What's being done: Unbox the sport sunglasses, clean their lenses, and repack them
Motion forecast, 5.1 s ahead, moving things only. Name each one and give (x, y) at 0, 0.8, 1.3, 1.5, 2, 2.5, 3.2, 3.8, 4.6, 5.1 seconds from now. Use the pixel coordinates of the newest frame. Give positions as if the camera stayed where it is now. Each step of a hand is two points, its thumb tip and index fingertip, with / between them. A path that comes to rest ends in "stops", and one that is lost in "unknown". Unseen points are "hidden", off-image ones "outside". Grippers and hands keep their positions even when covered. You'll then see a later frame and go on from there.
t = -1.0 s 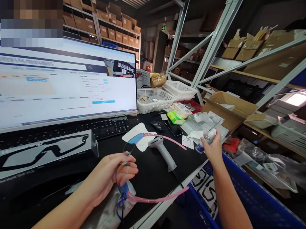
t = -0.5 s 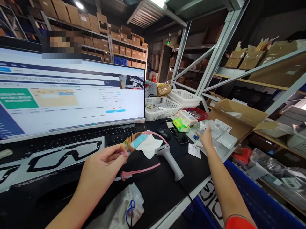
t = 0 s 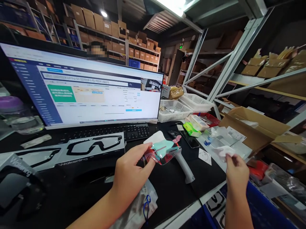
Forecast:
pink sport sunglasses: (163, 151) (172, 172) (172, 171) (175, 174) (172, 169) (165, 166) (158, 156) stops
crumpled white wipe: (225, 152) (171, 183) (165, 165) (166, 168) (163, 168) (161, 170) (171, 167) (160, 165) (167, 164) (171, 160)
left hand: (150, 154)/(153, 145) (158, 171)/(162, 162) (159, 172)/(160, 165) (160, 174)/(163, 167) (156, 168)/(159, 161) (150, 165)/(154, 157) (143, 157)/(147, 150) (146, 162)/(148, 153) (143, 161)/(146, 153) (144, 160)/(148, 152)
right hand: (223, 154)/(223, 153) (173, 176)/(176, 162) (167, 169)/(165, 166) (169, 175)/(167, 174) (167, 170)/(169, 166) (162, 165)/(166, 162) (171, 165)/(177, 167) (152, 174)/(166, 172) (164, 164)/(171, 162) (176, 150)/(172, 146)

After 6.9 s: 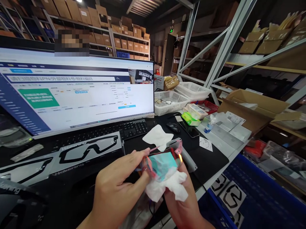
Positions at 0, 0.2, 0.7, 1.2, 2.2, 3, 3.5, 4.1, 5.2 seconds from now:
pink sport sunglasses: (164, 163) (166, 171) (171, 175) (160, 161) (162, 162) (157, 162) (159, 164) (162, 163) (145, 158)
crumpled white wipe: (167, 185) (170, 184) (170, 172) (170, 180) (170, 196) (169, 165) (170, 164) (184, 160) (166, 141)
left hand: (146, 164)/(149, 154) (149, 166)/(154, 159) (151, 170)/(158, 163) (140, 161)/(147, 148) (145, 166)/(149, 155) (146, 169)/(150, 160) (147, 170)/(151, 162) (145, 168)/(151, 159) (129, 164)/(133, 154)
right hand: (170, 177)/(172, 172) (170, 169)/(171, 168) (175, 165)/(176, 168) unknown

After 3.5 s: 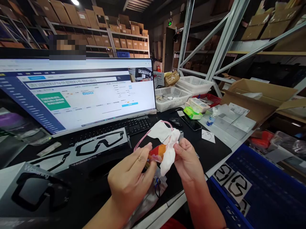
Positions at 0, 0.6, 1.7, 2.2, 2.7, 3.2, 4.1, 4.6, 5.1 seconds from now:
pink sport sunglasses: (159, 151) (162, 150) (146, 145) (156, 149) (158, 150) (161, 152) (149, 148) (149, 149) (148, 146)
crumpled white wipe: (170, 151) (183, 148) (164, 131) (150, 156) (154, 151) (156, 156) (173, 155) (165, 161) (150, 161)
left hand: (150, 157)/(152, 149) (147, 155)/(152, 147) (133, 151)/(136, 142) (138, 156)/(145, 144) (139, 157)/(147, 147) (141, 156)/(146, 147) (130, 152)/(133, 142) (132, 151)/(132, 140) (135, 153)/(133, 142)
right hand: (173, 145)/(182, 151) (190, 144)/(194, 145) (169, 135)/(168, 132) (150, 152)/(155, 144) (156, 146)/(158, 145) (155, 156)/(160, 148) (172, 153)/(180, 147) (164, 158)/(171, 156) (156, 170)/(157, 167)

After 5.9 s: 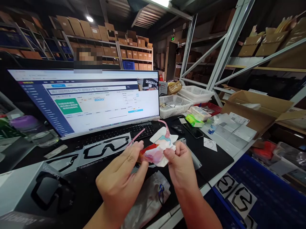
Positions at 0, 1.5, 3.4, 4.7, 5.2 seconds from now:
pink sport sunglasses: (155, 150) (146, 152) hidden hidden outside
crumpled white wipe: (161, 153) (161, 145) (279, 94) hidden hidden
left hand: (142, 156)/(144, 147) (131, 153)/(135, 141) unknown
right hand: (164, 152)/(176, 156) (167, 146)/(171, 146) (271, 100)/(271, 98) unknown

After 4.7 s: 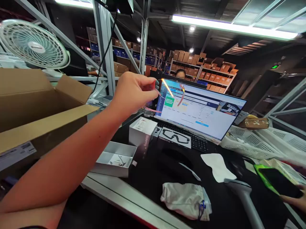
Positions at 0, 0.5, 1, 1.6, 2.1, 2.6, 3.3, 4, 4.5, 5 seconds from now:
pink sport sunglasses: (170, 91) (144, 89) (131, 83) (115, 72) (109, 71) (118, 78) (119, 83) stops
black smartphone: hidden hidden (201, 134) (185, 110) (167, 102) (158, 94) (190, 98) (174, 96) (173, 103) (172, 105)
left hand: (155, 95)/(155, 97) (134, 89)/(135, 88) (123, 82)/(125, 82) (107, 69)/(113, 71) (102, 69)/(110, 69) (109, 73)/(112, 76) (112, 77)/(114, 81) (113, 82)/(116, 84) stops

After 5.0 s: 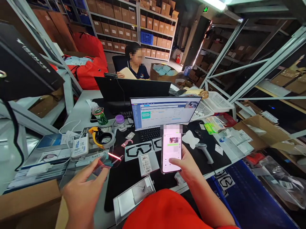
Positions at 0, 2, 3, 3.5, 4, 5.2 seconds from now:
black smartphone: (172, 150) (109, 187) (112, 182) (104, 189) (102, 185) (103, 182)
left hand: (104, 165)/(99, 158) (104, 174)/(106, 166) (106, 172)/(107, 174) (105, 168)/(101, 177) (107, 162)/(105, 169) unknown
right hand: (169, 161)/(171, 145) (111, 199)/(111, 178) (113, 209)/(114, 171) (112, 213)/(107, 179) (108, 205)/(105, 174) (107, 178)/(105, 175)

